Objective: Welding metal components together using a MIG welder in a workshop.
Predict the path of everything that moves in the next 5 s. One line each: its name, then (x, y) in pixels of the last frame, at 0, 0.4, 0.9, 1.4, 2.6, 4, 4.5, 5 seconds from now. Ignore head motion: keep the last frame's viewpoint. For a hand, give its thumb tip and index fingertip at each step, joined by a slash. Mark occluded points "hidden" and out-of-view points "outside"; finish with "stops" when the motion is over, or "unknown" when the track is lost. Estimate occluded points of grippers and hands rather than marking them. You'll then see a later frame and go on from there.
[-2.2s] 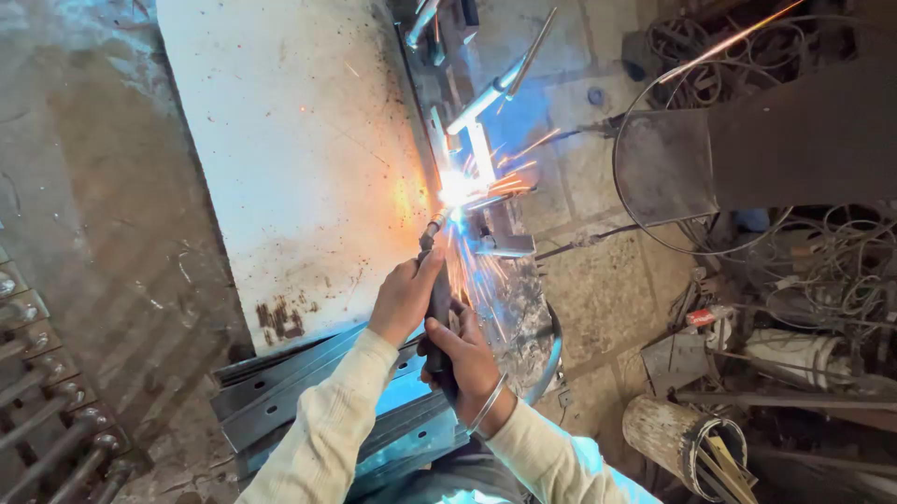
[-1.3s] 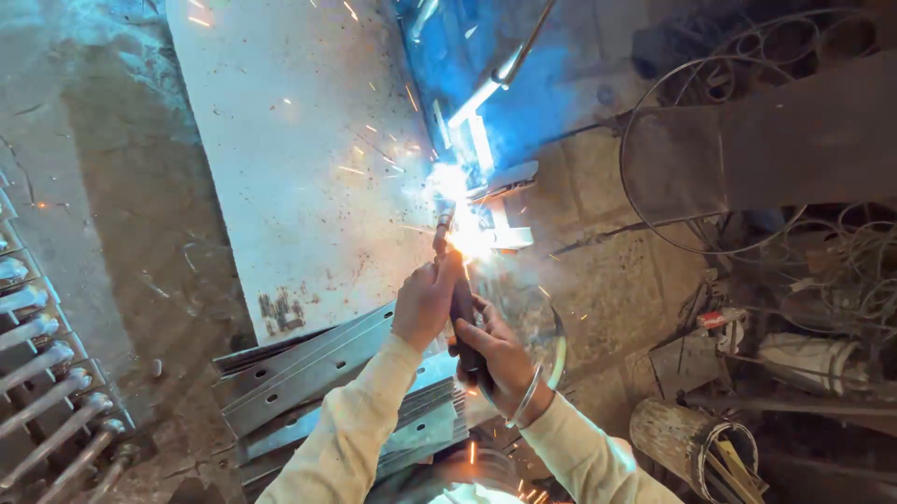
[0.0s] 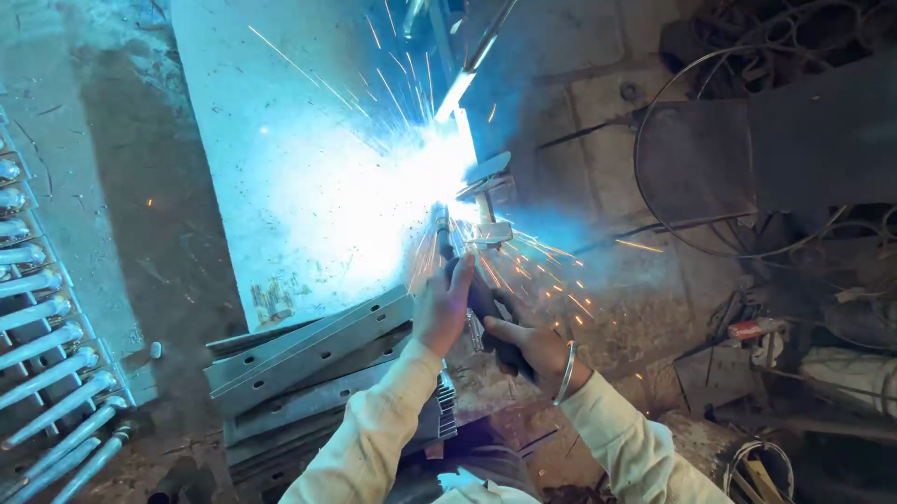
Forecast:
MIG welding torch: (476, 297) (481, 300) (488, 300) (486, 296) (484, 301) (476, 284) (457, 311) (438, 338)
left hand: (468, 261)/(467, 270) (474, 267)/(471, 281) (485, 287)/(485, 276) (482, 263)/(479, 284) (483, 283)/(478, 278) (464, 267)/(467, 277) unknown

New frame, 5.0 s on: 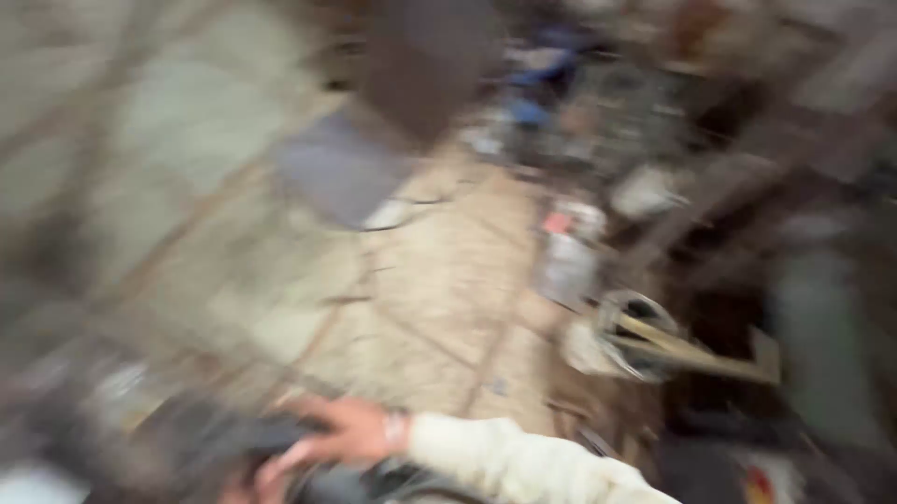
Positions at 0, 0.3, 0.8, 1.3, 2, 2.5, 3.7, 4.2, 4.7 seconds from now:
MIG welding torch: (266, 431) (292, 373) (248, 373) (163, 324) (291, 340) (257, 362) (248, 381) (240, 385) (246, 379)
left hand: (307, 496)/(313, 470) (280, 457)/(274, 438) (246, 500)/(241, 474) (229, 461)/(229, 448) (236, 421)/(205, 446) (222, 409)/(231, 427) (212, 420)/(233, 420) (217, 415)/(233, 412) (217, 415)/(229, 415)
right hand: (301, 456)/(286, 407) (322, 410)/(311, 375) (283, 393)/(279, 396) (204, 313)/(198, 337) (305, 339)/(327, 342) (275, 366)/(281, 371) (293, 358)/(300, 361) (276, 370)/(278, 371) (289, 360)/(294, 366)

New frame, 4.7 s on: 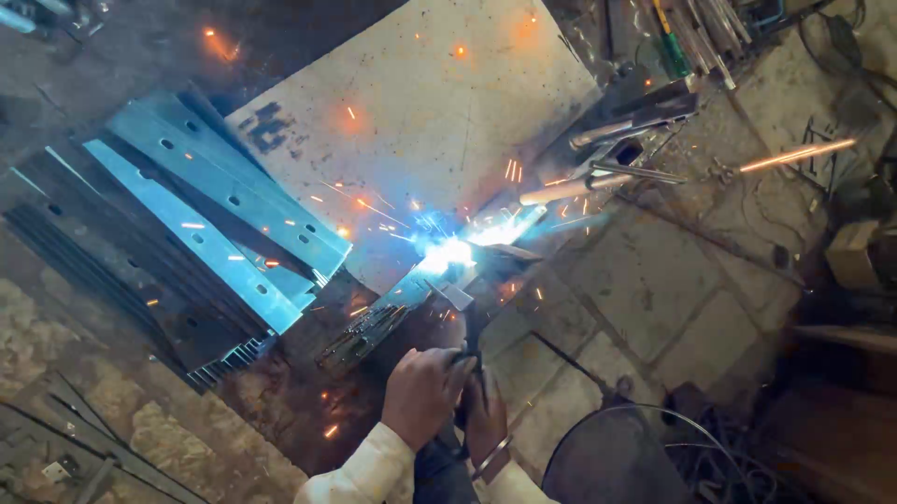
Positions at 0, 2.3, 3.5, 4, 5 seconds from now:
MIG welding torch: (471, 356) hidden (428, 145) (421, 146) (417, 160)
left hand: (470, 364)/(458, 364) (535, 295)/(516, 315) (511, 181)/(513, 193) (505, 186)/(518, 198) (506, 176)/(496, 192)

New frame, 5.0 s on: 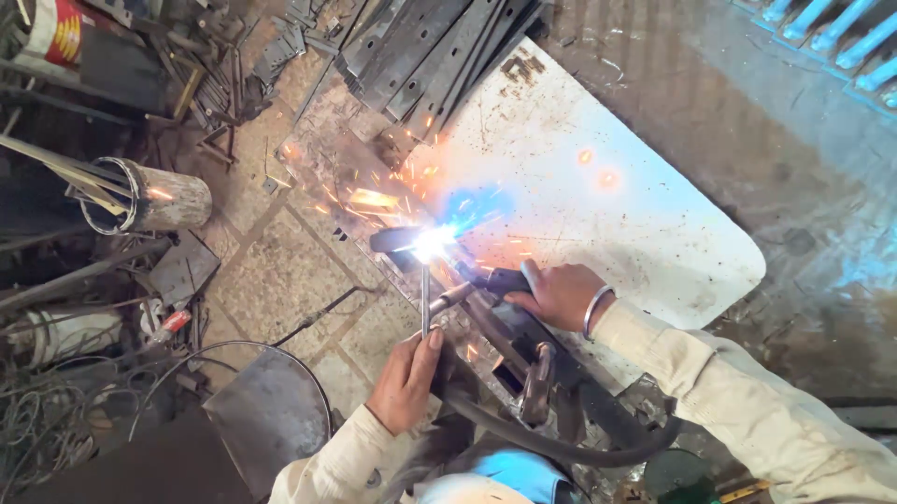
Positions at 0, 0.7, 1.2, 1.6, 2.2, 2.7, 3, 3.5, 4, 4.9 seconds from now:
MIG welding torch: (507, 281) (513, 280) (507, 277) (509, 273) (518, 273) (522, 271) (524, 270) (524, 267) (530, 264) (532, 267)
left hand: (437, 346)/(439, 341) (439, 339)/(439, 358) (442, 337)/(442, 356) (444, 337)/(449, 355) (451, 335)/(450, 355) (457, 353)/(454, 329) (453, 346)/(455, 334) (454, 355)/(450, 335) (454, 349)/(455, 343) (450, 340)/(453, 357)
right hand: (510, 299)/(535, 274) (513, 295)/(542, 279) (509, 292)/(534, 270) (511, 290)/(539, 271) (518, 289)/(547, 273) (522, 289)/(548, 264) stops

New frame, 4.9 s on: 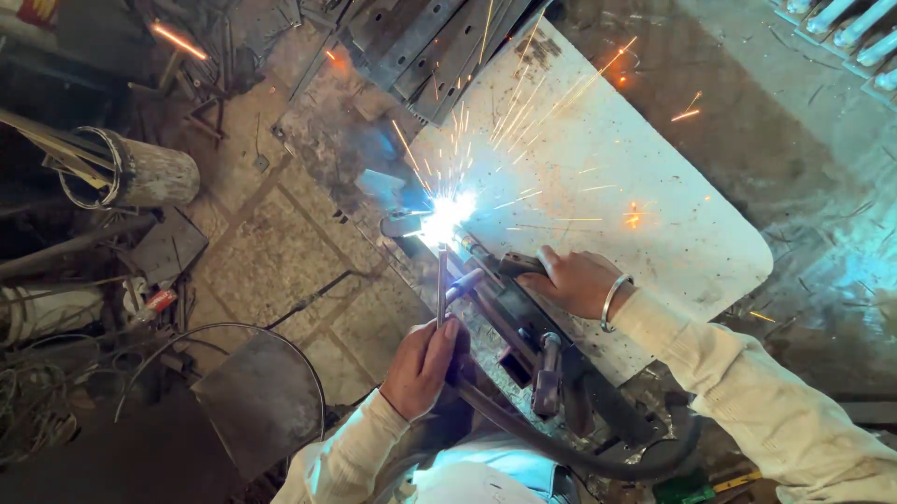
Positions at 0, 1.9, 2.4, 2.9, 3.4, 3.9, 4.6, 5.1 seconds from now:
MIG welding torch: (519, 265) hidden (822, 455) (738, 401) stops
T-handle clamp screw: (442, 288) (442, 288) (442, 288) (442, 288) (528, 251) (546, 230) (525, 252) (525, 252)
left hand: (452, 325)/(451, 342) (486, 314)/(491, 304) (456, 312)/(462, 310) (444, 282)/(450, 276) (495, 231)/(494, 212) (482, 217)/(493, 203) (492, 219)/(505, 207) (495, 213)/(512, 199)

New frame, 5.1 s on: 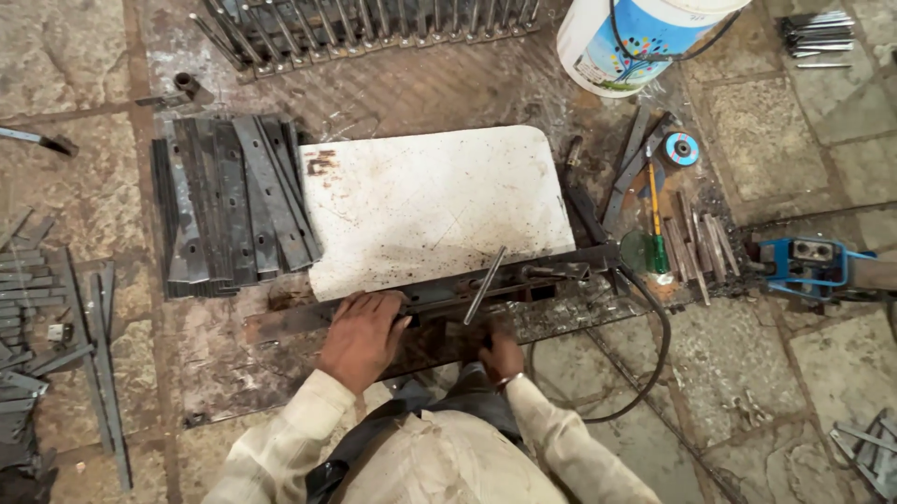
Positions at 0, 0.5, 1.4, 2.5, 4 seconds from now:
flat steel bar with two welded rods: (462, 287) (462, 287) (462, 287) (439, 318) (418, 180)
left hand: (407, 319)/(400, 300) (410, 313)/(383, 287) (246, 315)/(236, 314) (373, 291)/(371, 284) (394, 206)/(379, 212)
right hand: (478, 342)/(484, 324) (566, 316)/(595, 298) (704, 253)/(702, 249) (497, 292)/(489, 276) (532, 246)/(517, 216)

